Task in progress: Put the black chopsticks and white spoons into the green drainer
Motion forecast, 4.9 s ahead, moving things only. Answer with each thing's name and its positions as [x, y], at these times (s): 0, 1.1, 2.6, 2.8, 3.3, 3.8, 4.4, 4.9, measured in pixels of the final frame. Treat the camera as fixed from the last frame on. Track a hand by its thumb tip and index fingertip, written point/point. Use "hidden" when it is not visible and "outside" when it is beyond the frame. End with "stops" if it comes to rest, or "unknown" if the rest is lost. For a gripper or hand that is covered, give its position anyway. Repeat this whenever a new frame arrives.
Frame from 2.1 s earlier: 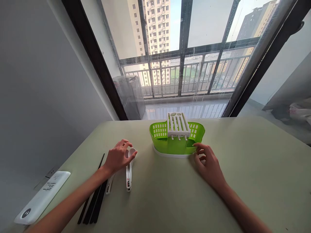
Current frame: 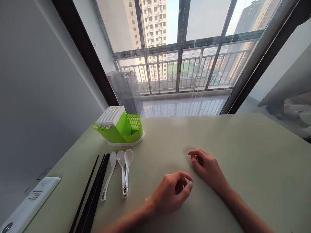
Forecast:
left hand: [193, 187]/[194, 183] [195, 189]/[195, 191] [194, 190]/[194, 193] [194, 191]/[194, 192] [194, 190]/[195, 193] [195, 191]/[196, 193] [194, 199]/[195, 199] [108, 193]/[100, 184]

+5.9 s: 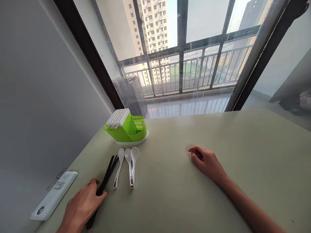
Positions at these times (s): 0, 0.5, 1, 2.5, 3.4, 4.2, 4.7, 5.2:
bunch of white spoons: [128, 166] [128, 166] [128, 166] [128, 162] [192, 159] [199, 169] [201, 175] [201, 175]
bunch of black chopsticks: [103, 186] [104, 178] [173, 181] [179, 187] stops
left hand: [102, 190]/[98, 186] [111, 177]/[111, 180] [174, 189]/[174, 179] [129, 168]/[122, 162] [187, 170]/[187, 160] [196, 193]/[195, 169] [209, 197]/[198, 172] [132, 122]/[123, 112]
right hand: [193, 153]/[189, 154] [193, 153]/[189, 154] [192, 153]/[188, 153] [193, 153]/[190, 154] [198, 146]/[192, 139] [195, 149]/[191, 149] [195, 153]/[192, 151] [198, 152]/[193, 149]

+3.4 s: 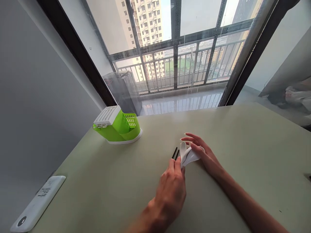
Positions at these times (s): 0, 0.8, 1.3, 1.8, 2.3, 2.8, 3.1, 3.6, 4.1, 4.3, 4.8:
green utensil drainer: [118, 127] [118, 127] [118, 127] [118, 127] [141, 125] [182, 121] stops
bunch of white spoons: [186, 157] [192, 167] [195, 173] stops
left hand: [181, 169]/[181, 158] [190, 190]/[189, 166] [202, 194]/[192, 170] [122, 121]/[113, 110] [143, 120]/[139, 111] [202, 121]/[193, 109] [167, 138]/[170, 134] [147, 147]/[149, 148] [149, 148]/[151, 150] stops
right hand: [192, 143]/[186, 136] [188, 146]/[184, 146] [188, 150]/[186, 149] [191, 149]/[187, 146] [207, 137]/[202, 135] [219, 134]/[218, 132] [214, 134]/[213, 133] [212, 136]/[211, 136] [214, 136]/[213, 136] stops

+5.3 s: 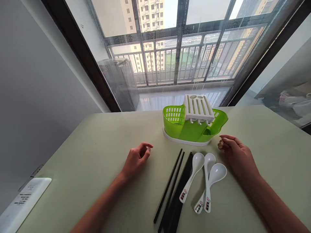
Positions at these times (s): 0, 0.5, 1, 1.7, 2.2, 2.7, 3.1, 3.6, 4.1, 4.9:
pair of black chopsticks: [170, 188] [170, 188] [170, 188] [170, 188] [170, 188] [170, 188] [170, 188] [170, 188] [170, 188] [161, 160]
left hand: [151, 148]/[153, 150] [151, 148]/[153, 150] [151, 148]/[153, 150] [151, 149]/[153, 150] [151, 149]/[153, 150] [151, 149]/[153, 150] [152, 150]/[153, 151] [174, 198]/[165, 177] [175, 202]/[166, 179] [156, 163]/[155, 162]

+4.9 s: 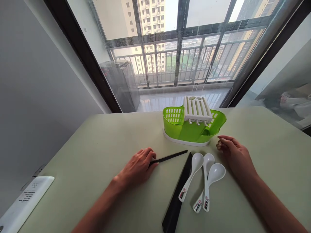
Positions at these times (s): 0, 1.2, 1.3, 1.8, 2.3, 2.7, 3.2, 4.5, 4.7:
pair of black chopsticks: [161, 160] [160, 146] [161, 149] [157, 157] [168, 129] [180, 99] [182, 103] [178, 106] [178, 106]
left hand: [156, 163]/[155, 162] [151, 156]/[155, 159] [153, 159]/[158, 160] [164, 167]/[168, 169] [149, 151]/[151, 144] [142, 145]/[144, 144] [144, 145]/[148, 149] [166, 169]/[160, 175] [178, 203]/[163, 197]
right hand: [221, 139]/[219, 138] [170, 153]/[171, 137] [161, 150]/[162, 140] [155, 153]/[157, 159] [175, 110]/[178, 123] [185, 78]/[186, 90] [182, 91]/[184, 99] [186, 192]/[179, 191] [188, 199]/[180, 201]

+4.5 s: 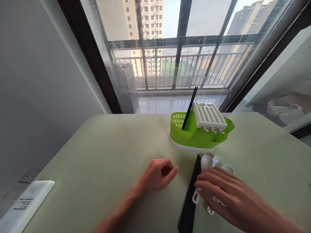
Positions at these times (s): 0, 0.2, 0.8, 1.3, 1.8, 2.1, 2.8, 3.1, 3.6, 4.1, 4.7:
bunch of white spoons: [214, 173] [214, 173] [216, 174] [222, 177] stops
pair of black chopsticks: hidden hidden hidden [188, 191] [183, 183] [181, 181] [175, 169] [175, 169] [170, 163] [170, 161] [184, 164]
left hand: [178, 170]/[171, 177] [191, 205]/[176, 199] [188, 213]/[177, 204] [185, 200]/[178, 202] [179, 191]/[179, 191] [180, 181]/[180, 179] [176, 168]/[171, 170] [178, 170]/[170, 171] [170, 163]/[167, 163] [169, 161]/[163, 163] [170, 166]/[170, 176]
right hand: [203, 192]/[196, 191] [205, 200]/[197, 202] [211, 202]/[209, 212] [198, 199]/[200, 207] [193, 199]/[195, 202] [190, 201]/[192, 198] [186, 205]/[188, 199] [185, 206]/[187, 201] [184, 205]/[189, 207] [183, 205]/[186, 205] [192, 177]/[192, 165]

